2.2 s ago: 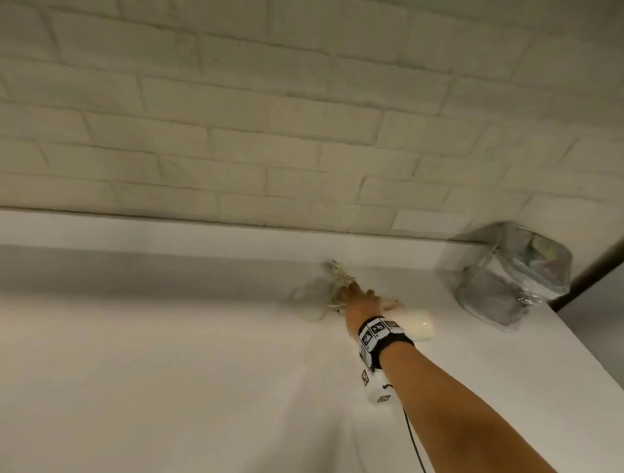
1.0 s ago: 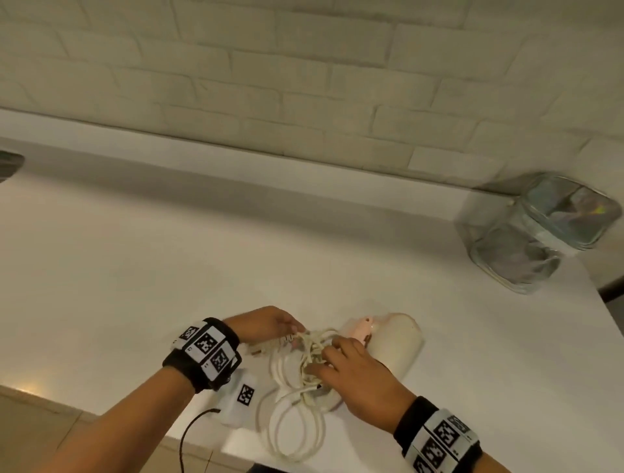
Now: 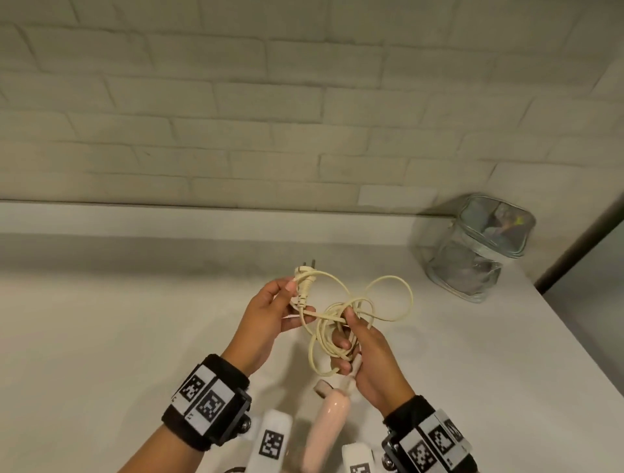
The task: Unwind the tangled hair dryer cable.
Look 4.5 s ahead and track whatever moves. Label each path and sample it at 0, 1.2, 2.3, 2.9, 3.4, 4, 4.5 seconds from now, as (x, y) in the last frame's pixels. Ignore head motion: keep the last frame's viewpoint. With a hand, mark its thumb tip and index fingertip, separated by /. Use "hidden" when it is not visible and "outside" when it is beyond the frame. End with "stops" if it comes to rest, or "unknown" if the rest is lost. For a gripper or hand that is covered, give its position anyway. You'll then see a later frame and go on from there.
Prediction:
white and pink hair dryer with cream cable: (327, 424) (328, 426) (349, 415) (343, 416) (343, 411) (335, 425) (336, 413)
left hand: (293, 283)/(303, 288) (307, 342)/(312, 316) (313, 300)/(316, 302) (287, 293)/(293, 301) (308, 292)/(307, 289) (277, 267)/(293, 268) (291, 268)/(305, 266)
right hand: (346, 305)/(331, 322) (358, 303)/(338, 321) (317, 326)/(319, 313) (348, 317)/(363, 328) (330, 313)/(332, 301) (331, 380)/(311, 377) (390, 315)/(371, 324)

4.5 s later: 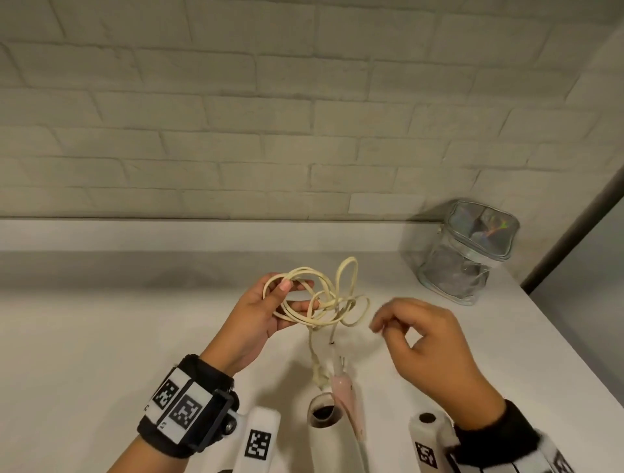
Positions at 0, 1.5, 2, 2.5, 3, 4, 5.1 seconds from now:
white and pink hair dryer with cream cable: (337, 424) (335, 416) (344, 413) (334, 417) (329, 419) (335, 428) (338, 429)
left hand: (287, 280)/(300, 277) (303, 287)/(306, 277) (321, 301)/(320, 278) (270, 294)/(273, 283) (285, 286)/(286, 282) (303, 323)/(312, 306) (278, 317)/(274, 273)
right hand: (387, 323)/(369, 333) (355, 332)/(367, 319) (345, 292)/(354, 296) (457, 270)/(436, 299) (392, 302)/(380, 311) (348, 331)/(337, 319) (346, 329)/(338, 324)

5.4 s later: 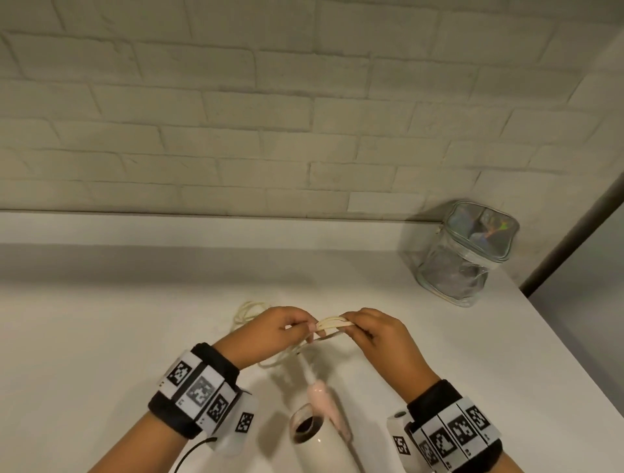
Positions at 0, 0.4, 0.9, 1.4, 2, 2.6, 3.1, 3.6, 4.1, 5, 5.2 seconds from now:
white and pink hair dryer with cream cable: (324, 431) (328, 429) (341, 432) (331, 439) (339, 435) (342, 431) (340, 420) (342, 432) stops
left hand: (314, 328)/(326, 335) (253, 270)/(261, 277) (152, 284)/(151, 290) (211, 324)/(207, 337) (273, 390)/(289, 367) (257, 317)/(267, 327) (263, 312)/(273, 325) (266, 315)/(274, 325) (276, 308)/(285, 319) (271, 282)/(280, 291) (281, 279)/(289, 290)
right hand: (340, 325)/(336, 320) (352, 332)/(346, 322) (408, 351)/(411, 333) (303, 370)/(297, 374) (374, 291)/(373, 296) (351, 312)/(346, 295) (317, 321)/(326, 300) (318, 315)/(321, 305) (324, 326)/(308, 320) (374, 324)/(383, 305) (362, 322)/(357, 285)

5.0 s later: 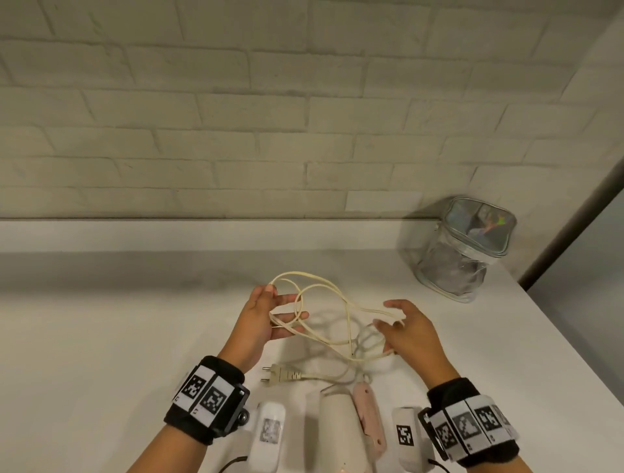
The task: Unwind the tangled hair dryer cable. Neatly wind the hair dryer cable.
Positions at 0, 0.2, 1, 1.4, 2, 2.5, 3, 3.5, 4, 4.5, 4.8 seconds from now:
white and pink hair dryer with cream cable: (349, 429) (349, 430) (339, 432) (340, 426) (338, 428) (337, 423) (342, 426) (330, 439) (322, 442) (323, 440) (311, 430)
left hand: (272, 284)/(281, 293) (281, 280)/(290, 291) (277, 275)/(287, 288) (271, 274)/(287, 288) (236, 266)/(247, 274) (288, 283)/(299, 302) (292, 320)/(311, 321) (134, 289)/(138, 281) (147, 300)/(143, 294) (252, 371)/(258, 384) (239, 330)/(236, 355)
right hand: (376, 323)/(384, 304) (364, 322)/(358, 285) (358, 257)/(356, 256) (359, 262)/(354, 258) (391, 324)/(400, 321) (320, 323)/(322, 338) (353, 300)/(361, 281) (487, 297)/(485, 298) (270, 390)/(275, 393) (252, 350)/(244, 356) (301, 294)/(302, 290)

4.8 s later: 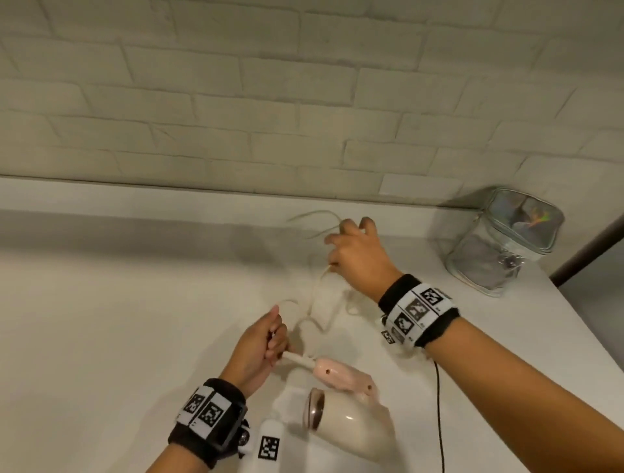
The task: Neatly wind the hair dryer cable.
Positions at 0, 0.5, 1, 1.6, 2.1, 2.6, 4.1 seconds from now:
white and pink hair dryer with cream cable: (349, 410) (284, 322) (324, 359) (340, 346) (340, 342) (339, 357) (338, 356)
left hand: (277, 306)/(274, 330) (301, 239)/(320, 254) (343, 271)/(361, 266) (334, 245)/(361, 254) (376, 248)/(387, 229) (381, 274)/(386, 300) (365, 256)/(385, 263)
right hand: (337, 276)/(340, 272) (377, 309)/(387, 310) (359, 285)/(352, 279) (375, 299)/(376, 300) (394, 325)/(381, 323) (395, 259)/(404, 255) (365, 306)/(386, 309)

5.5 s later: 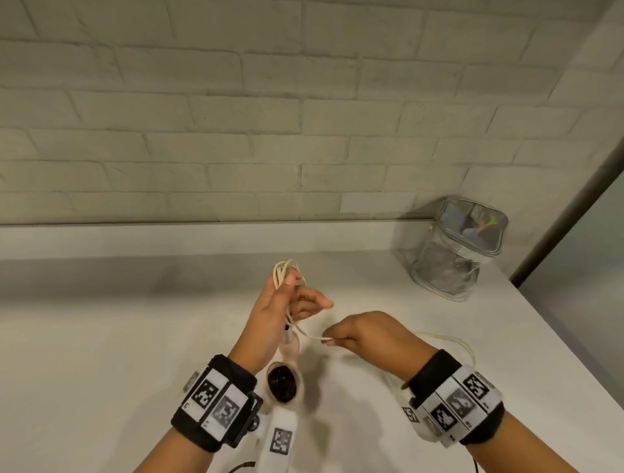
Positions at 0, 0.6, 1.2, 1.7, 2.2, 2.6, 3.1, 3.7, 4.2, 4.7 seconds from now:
white and pink hair dryer with cream cable: (285, 375) (283, 383) (294, 374) (304, 374) (289, 387) (291, 372) (293, 363) (290, 372) (295, 371) (297, 372)
left hand: (291, 273)/(303, 281) (329, 309)/(334, 310) (300, 267)/(305, 248) (323, 268)/(344, 268) (330, 298)/(339, 318) (302, 275)/(327, 272) (284, 258)/(295, 244) (323, 284)/(321, 308) (309, 278)/(315, 301) (313, 271)/(321, 245)
right hand: (327, 339)/(321, 336) (373, 274)/(378, 268) (328, 371)/(321, 362) (322, 310)/(362, 291) (348, 259)/(350, 261) (317, 320)/(311, 316) (327, 342)/(314, 339) (343, 262)/(342, 259) (345, 276)/(344, 295) (329, 326)/(317, 321)

